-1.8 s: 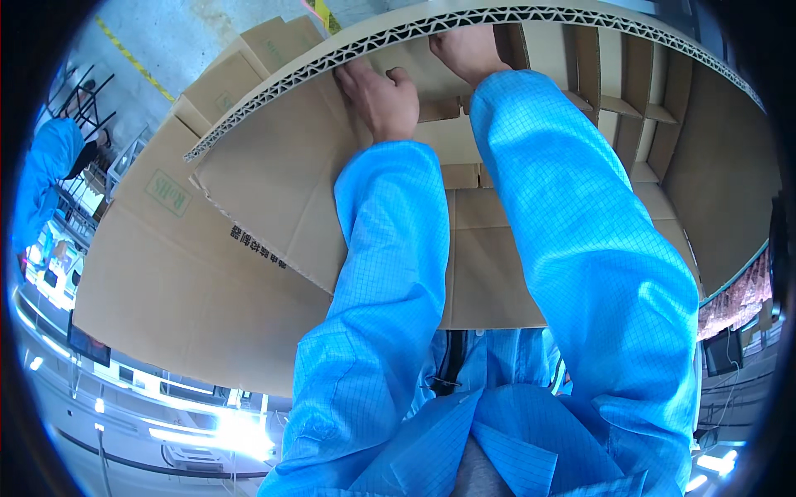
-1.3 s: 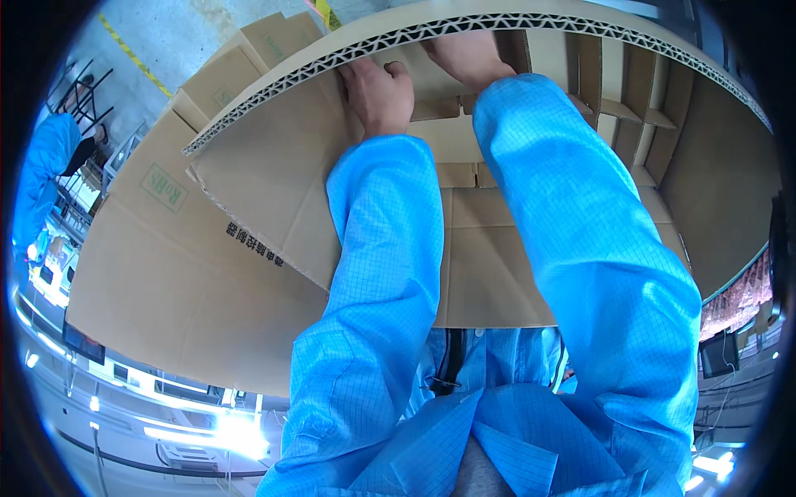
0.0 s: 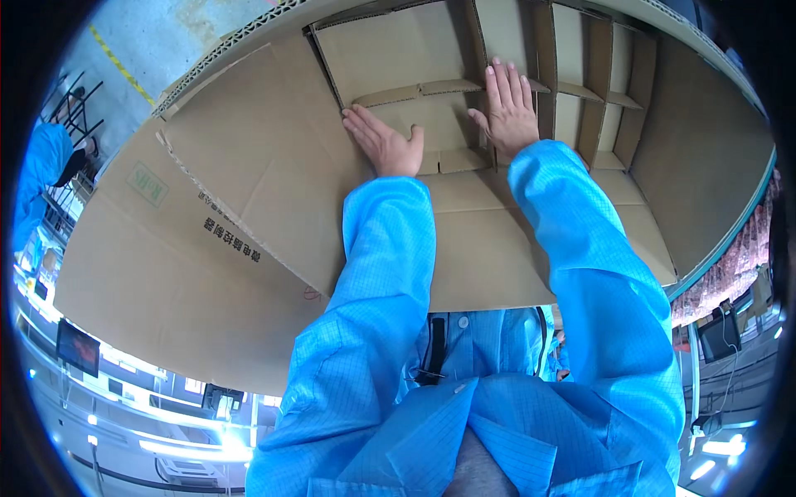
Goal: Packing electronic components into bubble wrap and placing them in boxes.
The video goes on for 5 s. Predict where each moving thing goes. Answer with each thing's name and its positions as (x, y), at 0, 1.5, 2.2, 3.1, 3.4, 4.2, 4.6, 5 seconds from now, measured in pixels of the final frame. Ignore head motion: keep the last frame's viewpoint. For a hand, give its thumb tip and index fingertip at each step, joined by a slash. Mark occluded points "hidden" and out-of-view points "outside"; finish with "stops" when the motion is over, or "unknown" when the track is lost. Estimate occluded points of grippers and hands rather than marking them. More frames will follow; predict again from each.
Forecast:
left hand: (413, 126)/(354, 110) (386, 162)/(355, 138) (392, 163)/(357, 142) (380, 176)/(375, 158) (379, 155)/(378, 148) (361, 176)/(357, 154) (365, 175)/(360, 153) (367, 180)/(363, 156)
right hand: (471, 108)/(491, 67) (392, 127)/(379, 104) (387, 123)/(374, 111) (454, 177)/(445, 168) (429, 186)/(423, 177) (430, 182)/(422, 172) (424, 184)/(423, 175) (406, 188)/(402, 178)

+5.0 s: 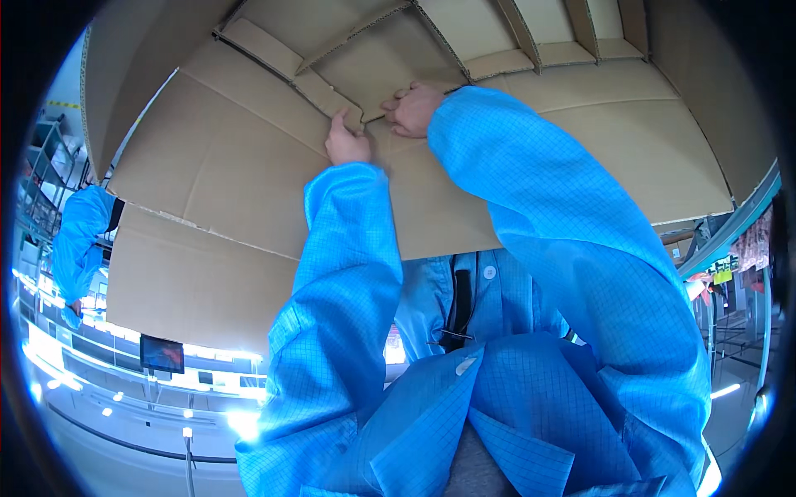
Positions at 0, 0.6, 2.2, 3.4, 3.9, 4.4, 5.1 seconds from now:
cardboard divider grid with eight cells: (417, 12) (417, 20) outside (563, 84) (563, 84) hidden hidden
left hand: (358, 134)/(347, 112) (363, 124)/(349, 107) (469, 83)/(457, 61) (397, 195)/(372, 162) (469, 187)/(447, 137) (661, 230)/(660, 220) (687, 275)/(682, 259)
right hand: (399, 131)/(397, 121) (402, 130)/(398, 117) (497, 80)/(501, 77) (580, 287)/(564, 267) (490, 236)/(484, 230) (554, 205)/(550, 203) (644, 173)/(631, 165)

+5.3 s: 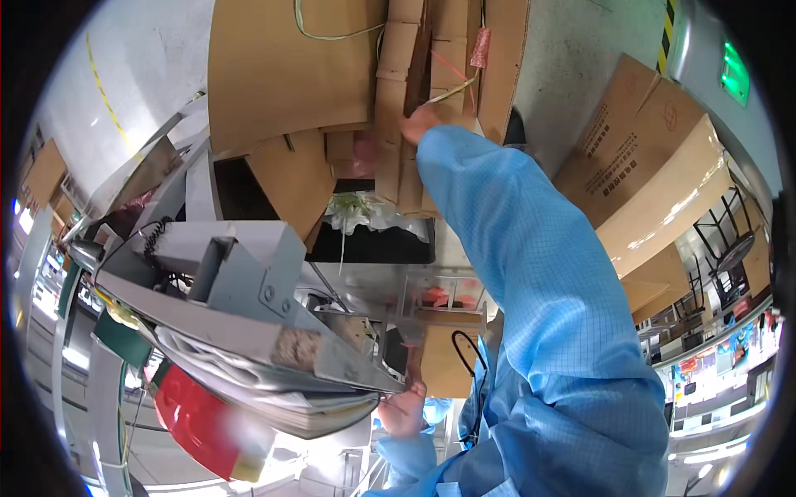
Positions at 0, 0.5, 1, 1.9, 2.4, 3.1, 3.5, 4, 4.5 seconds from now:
collapsible cardboard divider grid: (398, 87) (398, 87) (398, 87) (398, 87) (398, 87) (398, 87) (398, 87) (400, 29) (403, 33)
large flat cardboard sheet: (292, 72) (312, 32) (440, 13) outside outside outside (247, 0) stops
left hand: (380, 389)/(392, 366) (386, 382)/(401, 361) (380, 383)/(397, 360) (386, 376)/(395, 363) (438, 355)/(447, 339) (469, 379)/(472, 365) (465, 431)/(466, 421) (441, 416)/(439, 408) (483, 315)/(480, 311)
right hand: (391, 121)/(416, 116) (340, 95)/(328, 97) (447, 106)/(429, 110) outside unknown

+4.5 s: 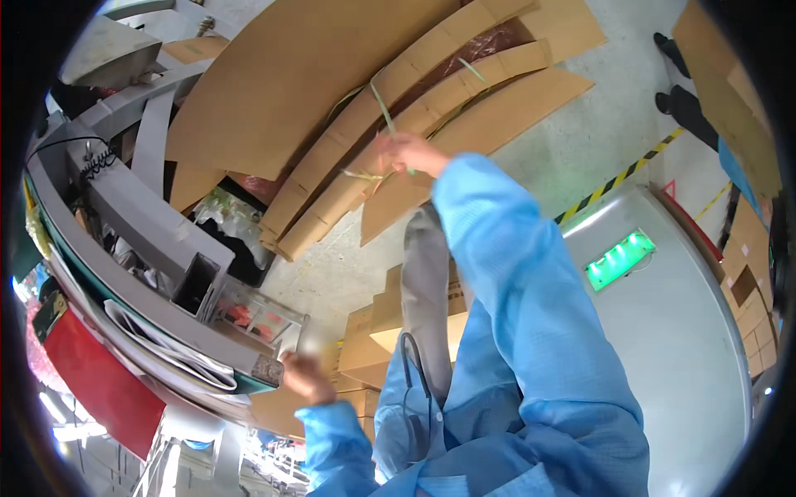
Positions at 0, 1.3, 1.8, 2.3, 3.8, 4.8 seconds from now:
collapsible cardboard divider grid: (371, 109) (461, 113) (442, 415) outside outside (265, 478)
left hand: (294, 355)/(292, 350) (375, 245)/(381, 189) (406, 465)/(404, 425) outside/(414, 484) outside/(300, 482) (290, 470)/(293, 461)
right hand: (384, 150)/(379, 153) (467, 83)/(446, 84) (453, 165)/(431, 197) (659, 349)/(596, 313) (220, 485)/(221, 469) (251, 455)/(244, 446)

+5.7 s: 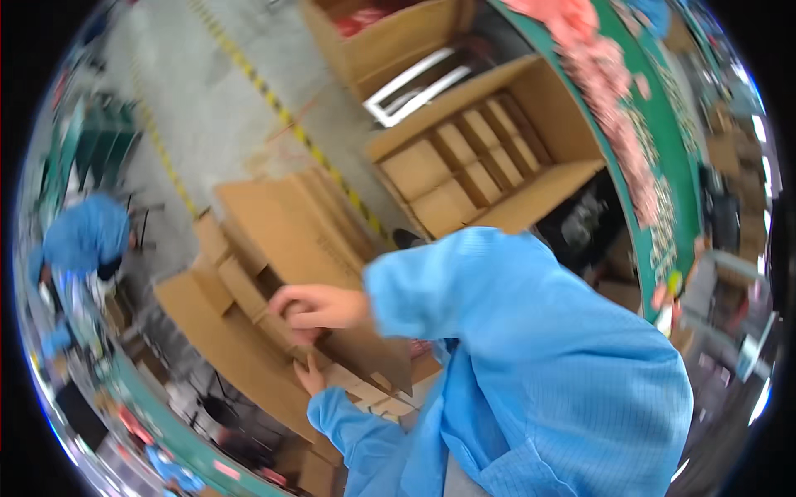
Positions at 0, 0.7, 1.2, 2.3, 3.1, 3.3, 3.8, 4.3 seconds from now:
cardboard divider grid with eight cells: (458, 164) (505, 161) (494, 156) (638, 245) (633, 335) (617, 352) (606, 355) (598, 360)
left hand: (305, 349)/(298, 348) (430, 155)/(422, 138) (409, 153)/(407, 143) (606, 160)/(611, 147) (654, 297)/(656, 296) (647, 314)/(648, 317) (630, 322)/(630, 328) (615, 317)/(614, 322)
right hand: (305, 302)/(295, 294) (475, 220)/(479, 225) (503, 197)/(500, 206) (597, 293)/(591, 285) (610, 366)/(605, 362) (590, 375)/(587, 372) (588, 381)/(585, 376) (591, 391)/(585, 389)

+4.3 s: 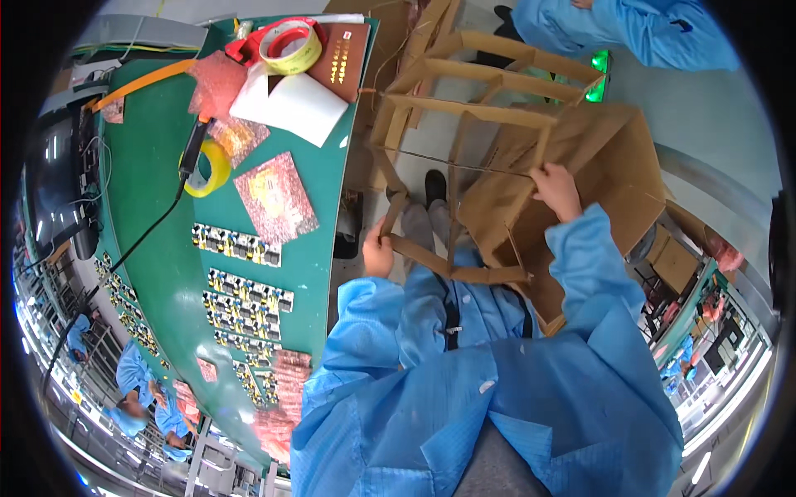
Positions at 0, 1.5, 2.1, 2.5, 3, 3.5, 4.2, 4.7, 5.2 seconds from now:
collapsible cardboard divider grid: hidden hidden (516, 422) (521, 426) (449, 470) (410, 414) (403, 397) (405, 393) (402, 379)
left hand: (385, 234)/(388, 217) (501, 424)/(502, 427) (526, 407)/(541, 408) (533, 412)/(544, 412) (495, 469)/(490, 473) (443, 434)/(445, 422) (430, 421)/(434, 409) (442, 421)/(446, 410) (440, 395)/(445, 394)
right hand: (535, 169)/(536, 176) (417, 253)/(420, 245) (516, 458)/(512, 451) (523, 432)/(514, 423) (444, 471)/(448, 465) (379, 403)/(386, 399) (371, 383)/(378, 372) (339, 359)/(339, 349) (334, 358)/(329, 342)

